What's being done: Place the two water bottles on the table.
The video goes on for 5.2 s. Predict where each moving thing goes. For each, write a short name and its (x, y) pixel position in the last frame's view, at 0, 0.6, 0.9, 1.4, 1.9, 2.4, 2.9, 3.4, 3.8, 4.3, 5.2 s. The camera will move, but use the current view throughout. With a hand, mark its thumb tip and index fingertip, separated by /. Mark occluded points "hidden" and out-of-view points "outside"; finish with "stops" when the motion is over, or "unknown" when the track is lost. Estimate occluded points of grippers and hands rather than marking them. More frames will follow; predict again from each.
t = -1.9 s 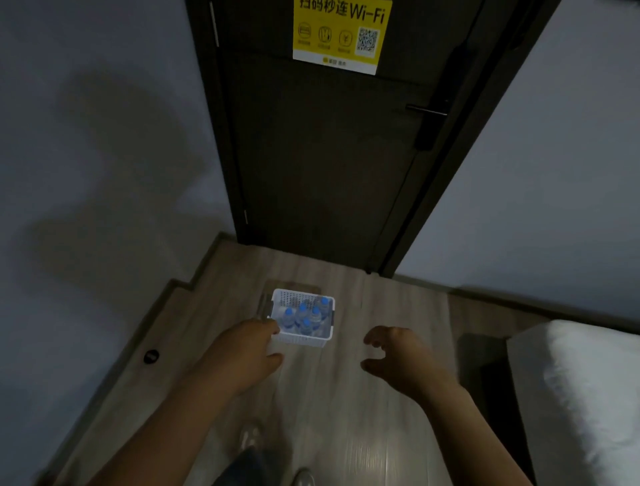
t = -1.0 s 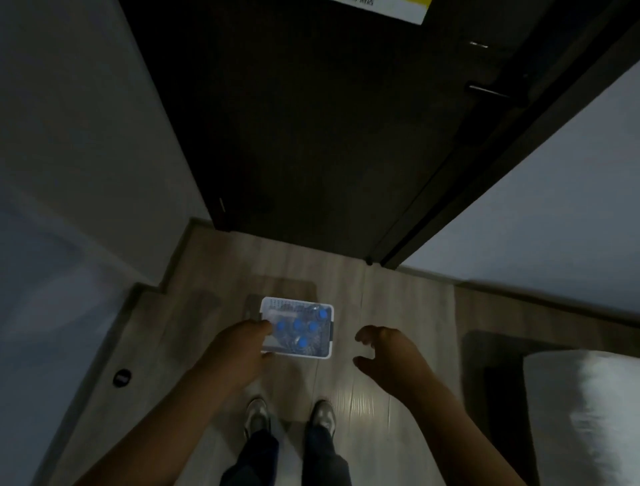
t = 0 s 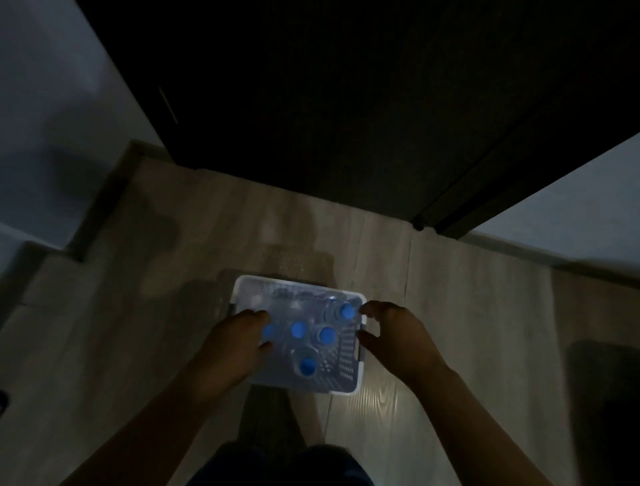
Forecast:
blue-capped water bottle: (297, 332) (297, 332) (297, 332) (296, 331) (295, 333) (298, 330) (293, 263) outside hidden hidden hidden
blue-capped water bottle: (341, 315) (341, 315) (341, 315) (344, 316) (344, 317) (351, 314) (379, 266) outside hidden hidden hidden
left hand: (277, 336)/(274, 317) (294, 332)/(297, 313) (299, 335)/(299, 312) (306, 337)/(306, 321) (306, 331)/(305, 324) (314, 322)/(307, 308) (312, 238)/(306, 225) unknown
right hand: (355, 329)/(356, 306) (341, 318)/(347, 296) (343, 317)/(350, 295) (335, 317)/(339, 306) (337, 315)/(338, 306) (354, 303)/(356, 299) (401, 232)/(400, 223) unknown

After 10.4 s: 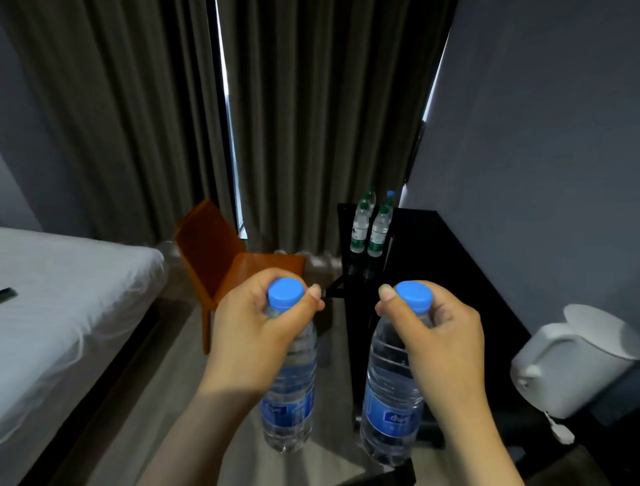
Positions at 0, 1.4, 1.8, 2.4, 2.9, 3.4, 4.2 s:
blue-capped water bottle: (290, 369) (330, 192) (340, 197) (354, 217) (363, 219) stops
blue-capped water bottle: (397, 377) (375, 224) (373, 224) (373, 242) (379, 245) stops
left hand: (317, 288)/(313, 297) (347, 179)/(341, 183) (355, 198)/(350, 196) (366, 219)/(367, 218) (372, 221)/(374, 220) stops
right hand: (384, 289)/(384, 307) (368, 185)/(370, 185) (366, 189)/(376, 191) (370, 211)/(380, 211) (377, 219)/(383, 212) (381, 220)/(383, 216) (384, 219)/(386, 213)

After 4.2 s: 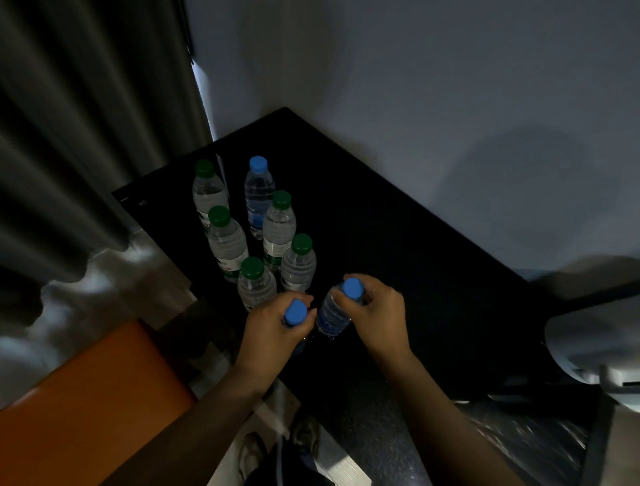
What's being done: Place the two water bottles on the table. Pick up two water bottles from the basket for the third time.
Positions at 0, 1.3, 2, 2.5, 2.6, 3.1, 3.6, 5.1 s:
blue-capped water bottle: (296, 329) (285, 315) hidden hidden hidden hidden hidden hidden
left hand: (314, 312)/(310, 298) (367, 367)/(378, 343) outside unknown
right hand: (337, 292)/(341, 284) (408, 427)/(423, 424) outside unknown

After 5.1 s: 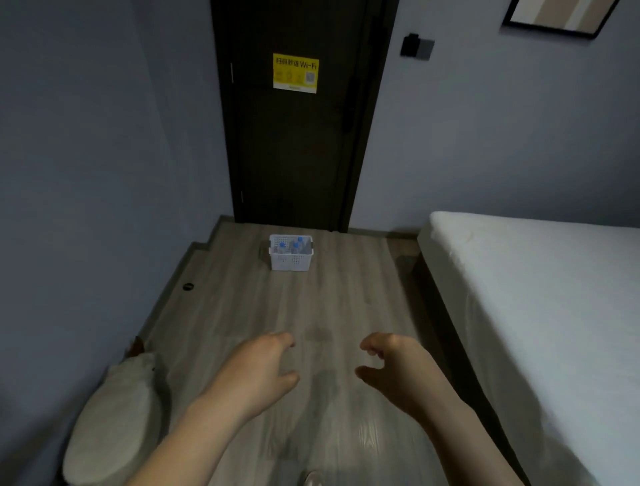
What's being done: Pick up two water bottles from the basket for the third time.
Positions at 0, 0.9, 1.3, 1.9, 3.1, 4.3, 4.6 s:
left hand: (305, 368)/(300, 342) (301, 205)/(297, 200) (291, 178)/(290, 175) (300, 153)/(299, 152) (289, 183)/(287, 184) (293, 243)/(292, 243) (296, 245)/(295, 241)
right hand: (354, 367)/(356, 339) (327, 208)/(328, 202) (315, 184)/(317, 180) (320, 154)/(320, 152) (307, 178)/(308, 178) (302, 240)/(302, 237) (300, 241)/(301, 237)

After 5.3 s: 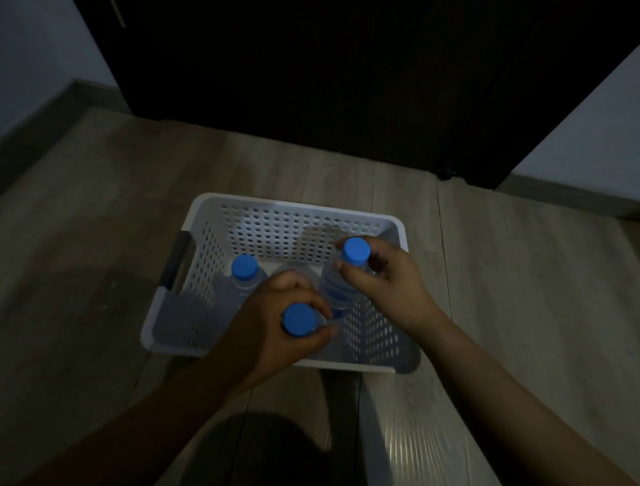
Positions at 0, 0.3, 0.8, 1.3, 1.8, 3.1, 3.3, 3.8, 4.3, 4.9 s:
blue-capped water bottle: (300, 329) (298, 324) (290, 286) hidden hidden hidden hidden hidden hidden hidden
blue-capped water bottle: (344, 278) (346, 279) (380, 243) outside hidden hidden hidden hidden hidden hidden
left hand: (335, 331)/(327, 310) (333, 309)/(326, 304) (330, 245)/(316, 262) unknown
right hand: (340, 262)/(336, 243) (332, 258)/(336, 258) (381, 192)/(382, 205) outside unknown

